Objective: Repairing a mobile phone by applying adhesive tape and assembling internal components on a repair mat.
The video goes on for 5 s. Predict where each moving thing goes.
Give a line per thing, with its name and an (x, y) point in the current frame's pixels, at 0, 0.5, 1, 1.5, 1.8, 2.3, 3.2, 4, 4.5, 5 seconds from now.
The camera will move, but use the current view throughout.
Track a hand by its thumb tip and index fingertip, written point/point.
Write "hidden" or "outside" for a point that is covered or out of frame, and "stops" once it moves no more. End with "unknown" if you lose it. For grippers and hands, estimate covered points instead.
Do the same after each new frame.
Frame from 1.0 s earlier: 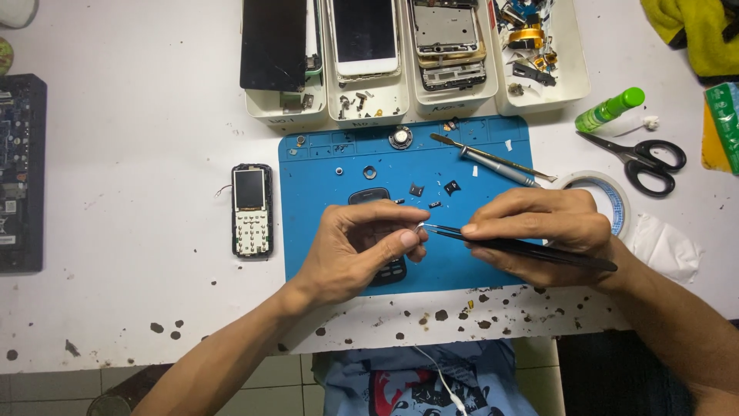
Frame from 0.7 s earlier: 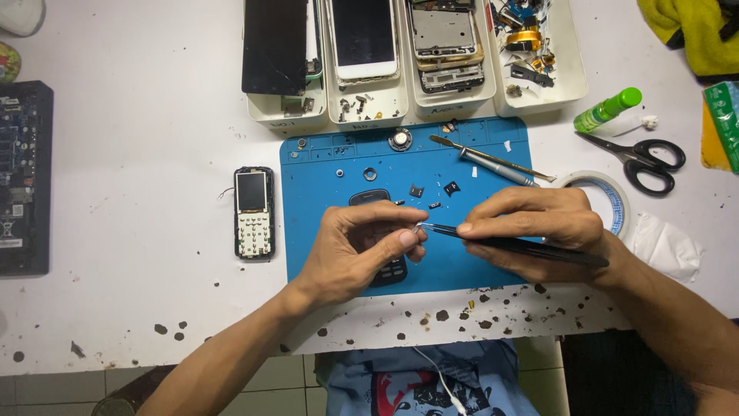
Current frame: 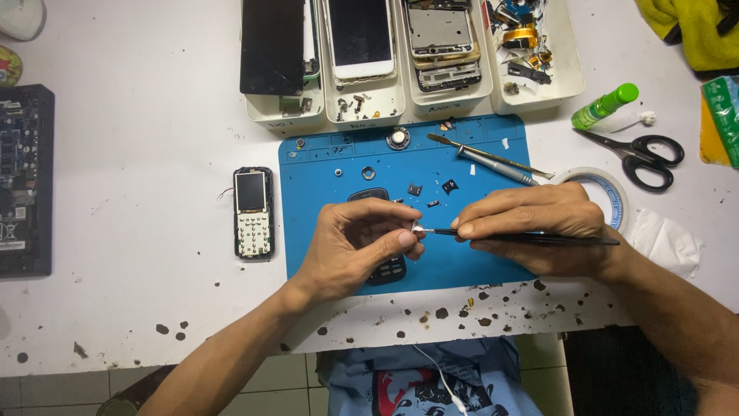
black tweezers: (522, 237) (546, 213) (535, 158) (558, 145) (524, 166) (493, 198) stops
small black keypad button: (415, 229) (404, 213) (395, 198) (395, 197) (393, 197) (397, 204) (424, 229) (420, 234) (400, 267) (396, 266)
small white tape backing scrap: (419, 230) (437, 219) (466, 169) stops
left hand: (414, 239)/(422, 220) (404, 225)/(409, 204) (396, 208)/(399, 188) (395, 210)/(398, 188) (396, 208)/(393, 177) (400, 213)/(402, 199) (419, 236)/(418, 211) (403, 246)/(401, 226) (375, 288)/(370, 266) (380, 283)/(377, 266)
right hand: (472, 248)/(463, 235) (497, 234)/(488, 216) (499, 178)/(493, 157) (508, 166)/(509, 150) (498, 201)/(488, 183) (500, 224)/(485, 187) (434, 234)/(428, 222) (427, 241)/(426, 230) (407, 274)/(404, 264) (402, 272)/(399, 264)

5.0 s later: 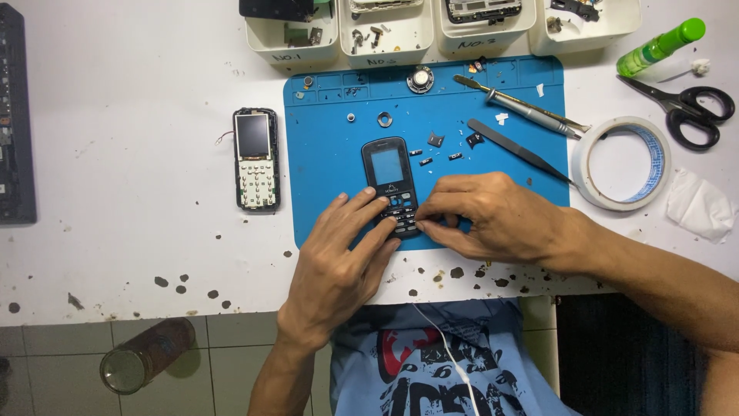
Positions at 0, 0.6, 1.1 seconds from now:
right hand: (421, 229)/(417, 221) (420, 230)/(413, 220) (445, 235)/(419, 222)

